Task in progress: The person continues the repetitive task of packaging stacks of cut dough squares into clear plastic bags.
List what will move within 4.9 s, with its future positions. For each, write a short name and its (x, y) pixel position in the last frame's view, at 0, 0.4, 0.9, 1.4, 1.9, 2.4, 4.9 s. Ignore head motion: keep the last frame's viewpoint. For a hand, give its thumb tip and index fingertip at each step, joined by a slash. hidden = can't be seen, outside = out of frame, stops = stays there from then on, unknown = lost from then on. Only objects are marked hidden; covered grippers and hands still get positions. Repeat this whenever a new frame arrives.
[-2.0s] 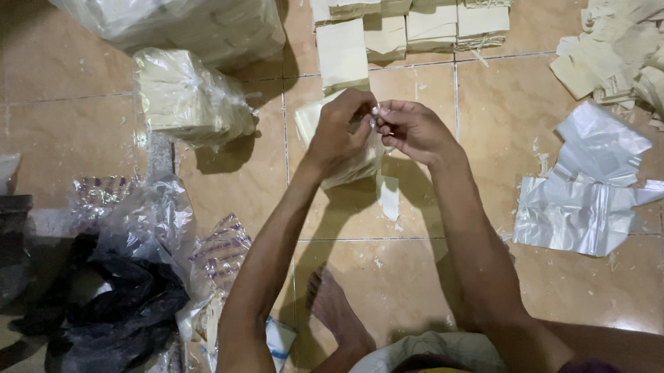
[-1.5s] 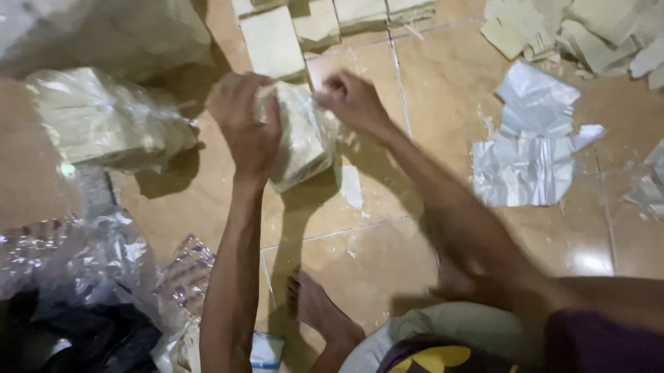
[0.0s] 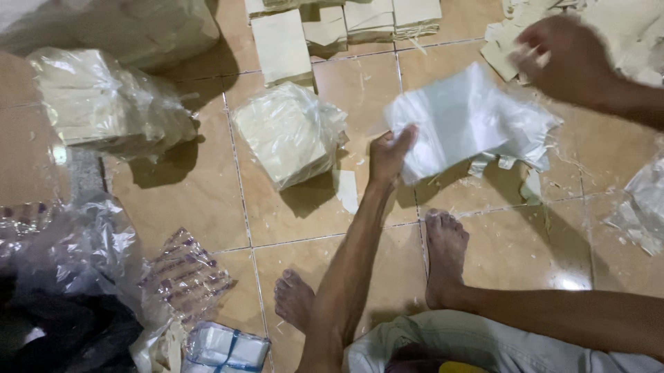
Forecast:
clear plastic bag: hidden (411, 148) (392, 142) (398, 144) (412, 150) (404, 146) (353, 53)
bunch of empty clear plastic bags: (456, 122) (509, 119) (530, 117) (484, 124) (532, 121) stops
left hand: (424, 143)/(411, 150) (433, 140)/(421, 150) (416, 147)/(406, 149) (395, 142)/(391, 158) (417, 148)/(405, 147) (422, 143)/(413, 157) (305, 100)/(330, 46)
right hand: (511, 74)/(514, 69) (446, 150)/(449, 151) (468, 136)/(470, 116) (516, 113)/(520, 111) (451, 141)/(464, 143) (436, 144)/(427, 134) outside

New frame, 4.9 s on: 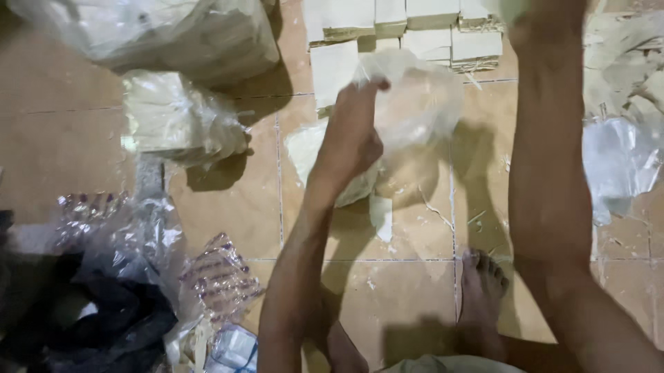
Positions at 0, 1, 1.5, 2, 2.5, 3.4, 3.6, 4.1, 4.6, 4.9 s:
stack of dough squares: (514, 8) (423, 73) (380, 110) (331, 166) (330, 173) (337, 178) (342, 181) (335, 181) stops
clear plastic bag: (410, 104) (435, 98) (386, 105) (345, 157) (353, 168) (346, 171) (351, 174) (343, 175) stops
left hand: (357, 143)/(388, 95) (423, 195)/(430, 203) (496, 91)/(468, 112) (399, 80)/(389, 79) (398, 90)/(389, 44) (393, 138)/(391, 116) (380, 136)/(376, 120) (386, 141)/(380, 135) (352, 142)/(334, 143) (371, 142)/(372, 156)
right hand: (527, 1)/(518, 3) (425, 100)/(446, 83) (448, 129)/(443, 133) (347, 147)/(343, 130) (436, 156)/(432, 168) (398, 133)/(396, 127) (390, 132)/(402, 126) (397, 143)/(387, 137) (384, 165)/(380, 172) (374, 160)/(378, 148)

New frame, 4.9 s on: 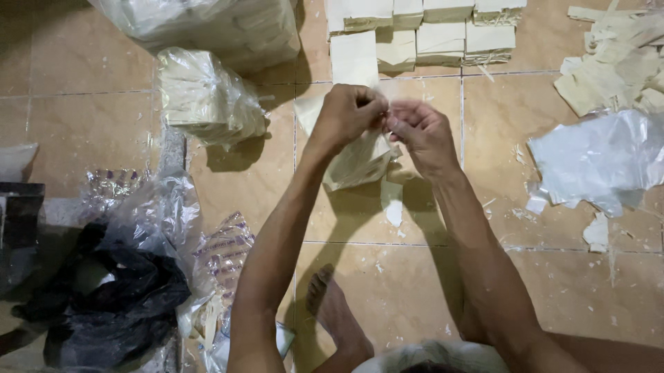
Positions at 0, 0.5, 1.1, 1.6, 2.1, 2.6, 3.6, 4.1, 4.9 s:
bagged stack of dough squares: (355, 173) (355, 173) (355, 173) (352, 166) (284, 148) (242, 117) hidden hidden hidden
stack of dough squares: (350, 140) (349, 135) (345, 137) (346, 130) (276, 114) (231, 84) (236, 78) stops
clear plastic bag: (356, 137) (354, 133) (351, 135) (351, 127) (283, 113) (239, 82) (242, 78) stops
clear plastic bag: hidden hidden hidden hidden hidden hidden (565, 90) (473, 61) (460, 81)
left hand: (386, 105)/(387, 119) (387, 125)/(403, 86) (385, 124)/(388, 113) (345, 126)/(284, 96) (263, 117)/(261, 129) (223, 103)/(249, 103) (499, 107)/(497, 109) (472, 84)/(464, 87) (473, 68)/(470, 77)
right hand: (388, 126)/(391, 116) (399, 113)/(401, 110) (393, 122)/(385, 121) (386, 129)/(387, 116) (305, 136)/(327, 140) (276, 113)/(281, 97) (579, 105)/(586, 114) (486, 79)/(490, 77) (478, 76)/(480, 72)

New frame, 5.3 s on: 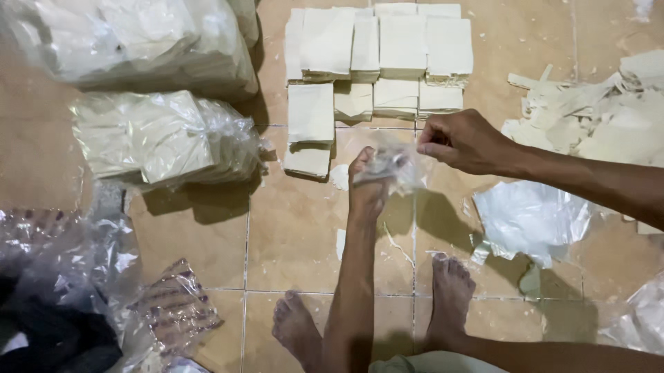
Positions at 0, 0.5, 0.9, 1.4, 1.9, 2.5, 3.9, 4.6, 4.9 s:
stack of dough squares: (328, 44) (328, 44) (328, 44) (332, 41) (318, 35) (432, 76) (402, 145) (367, 195) (371, 196)
clear plastic bag: (392, 164) (407, 106) (411, 129) (362, 143) (351, 137) (378, 102) (415, 150) (376, 188) (379, 188)
left hand: (396, 165)/(382, 167) (382, 113)/(371, 117) (386, 149)/(392, 140) (335, 166)/(354, 148) (317, 167)/(332, 139) (366, 131)/(372, 72) (454, 230)/(444, 221) (397, 125)/(388, 132) (401, 141)/(397, 144)
right hand: (425, 153)/(429, 149) (395, 125)/(394, 138) (422, 165)/(408, 137) (313, 34)/(345, 25) (313, 43)/(336, 35) (400, 97)/(440, 60) (388, 180)/(391, 150) (394, 176)/(381, 174) (409, 201)/(397, 192)

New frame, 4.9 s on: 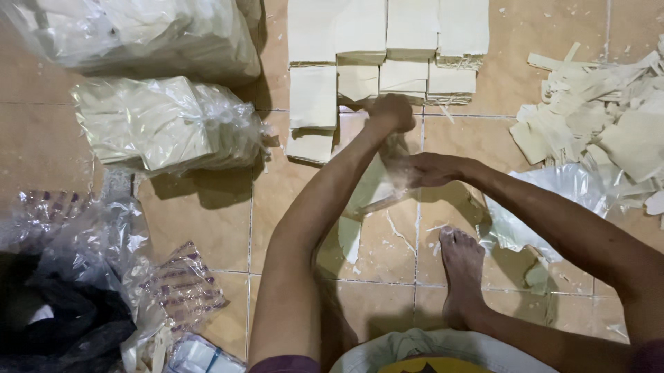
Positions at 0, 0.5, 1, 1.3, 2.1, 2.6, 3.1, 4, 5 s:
clear plastic bag: (380, 174) (400, 171) (385, 171) (380, 175) (375, 179) (370, 176) (380, 174) (383, 175) (377, 173)
left hand: (405, 124)/(401, 127) (407, 134)/(410, 120) (388, 117)/(392, 125) (396, 143)/(399, 140) (380, 134)/(379, 144) (379, 147)/(378, 162) (377, 147)/(380, 149) (380, 151)/(374, 136) (375, 142)/(378, 134)
right hand: (409, 189)/(399, 178) (442, 133)/(431, 142) (398, 137)/(396, 130) (387, 145)/(387, 140) (401, 145)/(391, 143) (387, 148)/(383, 149) (385, 153)/(385, 146) (386, 151)/(385, 148) (508, 217)/(493, 178)

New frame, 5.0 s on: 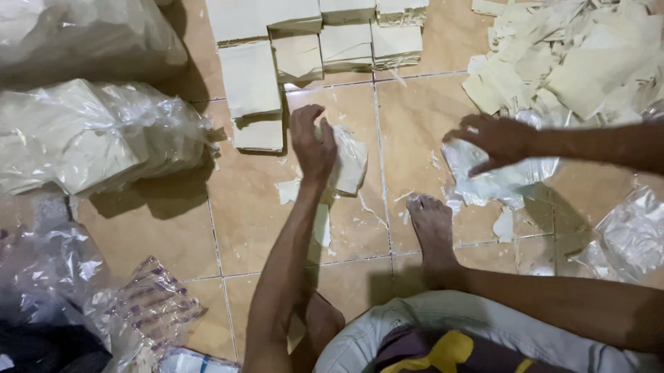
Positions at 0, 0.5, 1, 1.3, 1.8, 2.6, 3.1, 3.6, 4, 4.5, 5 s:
bunch of empty clear plastic bags: (498, 168) (501, 164) (485, 186) stops
folded clear plastic bags: hidden (467, 119) (410, 148) (404, 145) (394, 137) (421, 105) (421, 131) (418, 137) (378, 136) (395, 136) (358, 128)
left hand: (324, 125)/(325, 116) (379, 143)/(384, 137) (416, 147)/(405, 149) (399, 132)/(396, 141) (416, 132)/(404, 146) (403, 127)/(384, 150) (399, 127)/(393, 141) (421, 135)/(414, 137) (396, 139)/(393, 135) (370, 123)/(362, 151) (389, 125)/(377, 132)
right hand: (469, 180)/(451, 142) (478, 142)/(457, 111) (416, 129)/(426, 109) (427, 150)/(434, 141) (416, 167)/(406, 120) (472, 76)/(474, 53) (447, 124)/(453, 121) (440, 125)/(446, 124) (531, 109)/(535, 103) (468, 125)/(481, 128) (391, 134)/(391, 116)

